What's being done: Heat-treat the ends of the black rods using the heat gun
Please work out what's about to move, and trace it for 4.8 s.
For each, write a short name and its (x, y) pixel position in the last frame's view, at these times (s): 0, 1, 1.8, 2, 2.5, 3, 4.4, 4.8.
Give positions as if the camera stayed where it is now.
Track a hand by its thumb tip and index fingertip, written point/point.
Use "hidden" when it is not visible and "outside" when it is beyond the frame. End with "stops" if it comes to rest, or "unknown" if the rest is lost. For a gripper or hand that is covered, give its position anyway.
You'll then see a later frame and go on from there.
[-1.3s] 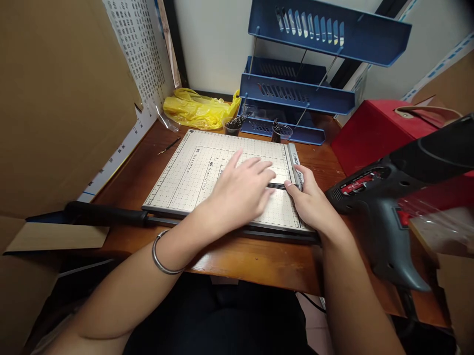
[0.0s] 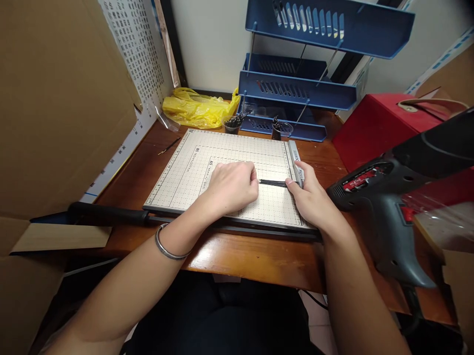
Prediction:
left hand: (251, 180)/(253, 185) (252, 180)/(252, 185) (258, 174)/(259, 174) (267, 180)/(265, 178) (286, 210)/(270, 178) (285, 211)/(270, 177) (259, 176)/(259, 172) (263, 180)/(262, 185)
right hand: (287, 177)/(295, 162) (303, 168)/(297, 163) (286, 176)/(295, 161) (286, 175)/(295, 162) (289, 175)/(294, 161) (288, 175)/(295, 162) (276, 175)/(290, 159) (276, 176)/(290, 160)

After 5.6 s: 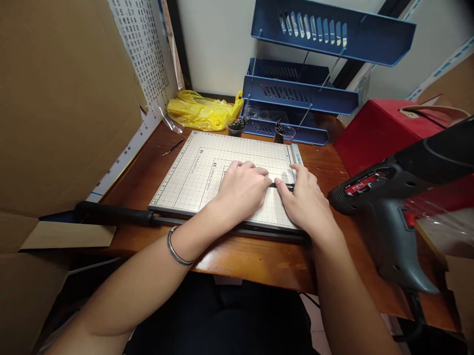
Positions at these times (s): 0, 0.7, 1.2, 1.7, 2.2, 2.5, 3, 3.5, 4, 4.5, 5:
bundle of thin black rods: (273, 184) (273, 184) (274, 185) (275, 185) (279, 186) stops
left hand: (266, 184)/(266, 188) (264, 182)/(262, 189) (269, 188)/(265, 192) (267, 187)/(268, 188) (278, 200)/(266, 192) (278, 201)/(267, 192) (283, 203)/(268, 191) stops
right hand: (278, 180)/(290, 169) (279, 179)/(288, 185) (278, 180)/(288, 186) (277, 179)/(289, 186) (286, 178)/(290, 186) (292, 180)/(289, 177) (299, 184)/(293, 172) (298, 180)/(294, 170) (297, 181)/(293, 168) (297, 180)/(292, 173) (297, 180)/(289, 172)

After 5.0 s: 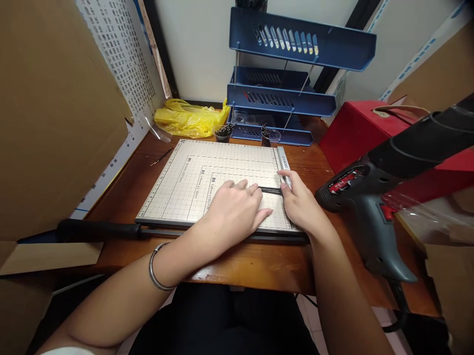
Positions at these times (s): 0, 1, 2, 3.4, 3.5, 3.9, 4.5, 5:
left hand: (271, 209)/(255, 201) (280, 212)/(269, 195) (290, 228)/(275, 192) (290, 230)/(274, 191) (290, 230)/(274, 190) (287, 223)/(272, 187) (285, 209)/(277, 179) (272, 189)/(274, 190)
right hand: (284, 182)/(277, 174) (275, 189)/(274, 190) (285, 184)/(277, 184) (284, 188)/(282, 189) (283, 187)/(282, 188) (287, 184)/(281, 178) (282, 185)/(280, 186) (278, 188)/(275, 188)

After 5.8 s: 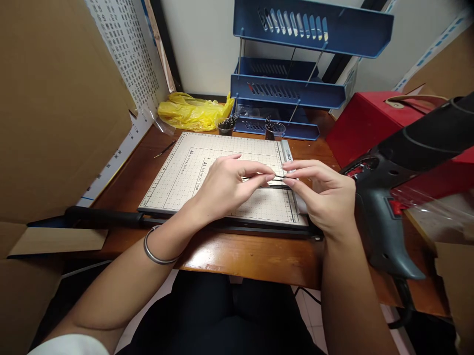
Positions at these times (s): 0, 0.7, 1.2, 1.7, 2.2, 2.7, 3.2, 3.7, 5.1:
bundle of thin black rods: (276, 186) (276, 186) (276, 186) (276, 186) (276, 184) (279, 183) (282, 184) stops
left hand: (272, 177)/(276, 180) (261, 175)/(265, 180) (262, 178)/(265, 177) (264, 192)/(267, 178) (256, 184)/(266, 179) (268, 191)/(269, 179) (293, 215)/(280, 185) (296, 216)/(283, 185) (293, 219)/(283, 184)
right hand: (286, 179)/(286, 180) (289, 176)/(289, 177) (287, 176)/(287, 178) (286, 180)/(284, 181) (292, 183)/(286, 179) (287, 190)/(281, 182) (289, 182)/(285, 175) (294, 182)/(293, 169) (290, 186)/(288, 166)

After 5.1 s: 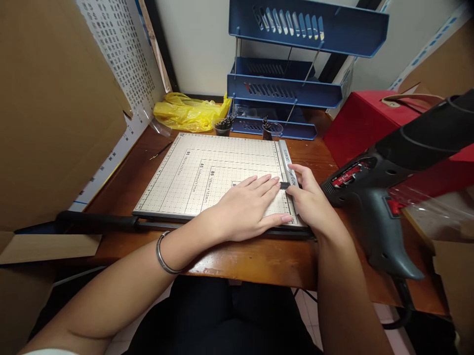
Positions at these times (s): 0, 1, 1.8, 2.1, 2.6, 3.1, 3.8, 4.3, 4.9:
bundle of thin black rods: (283, 185) (281, 185) (277, 185) (276, 185) (276, 184) (275, 184) (266, 183) stops
left hand: (291, 220)/(281, 185) (294, 224)/(281, 182) (291, 224)/(273, 185) (291, 225)/(274, 185) (291, 226)/(274, 186) (289, 227)/(274, 184) (275, 199)/(253, 177) (276, 200)/(264, 187) (251, 185)/(257, 187)
right hand: (288, 187)/(286, 166) (284, 179)/(281, 180) (285, 180)/(282, 184) (284, 179)/(282, 184) (283, 179)/(282, 179) (279, 177)/(282, 173) (281, 177)/(283, 178) stops

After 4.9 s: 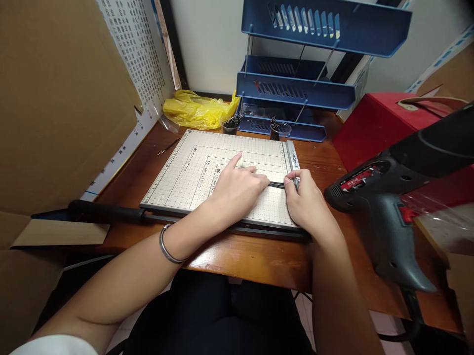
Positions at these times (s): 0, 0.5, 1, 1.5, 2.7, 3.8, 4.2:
left hand: (256, 184)/(262, 187) (274, 198)/(266, 190) (294, 222)/(274, 184) (299, 222)/(274, 183) (298, 222)/(273, 180) (297, 218)/(273, 182) (294, 218)/(273, 181)

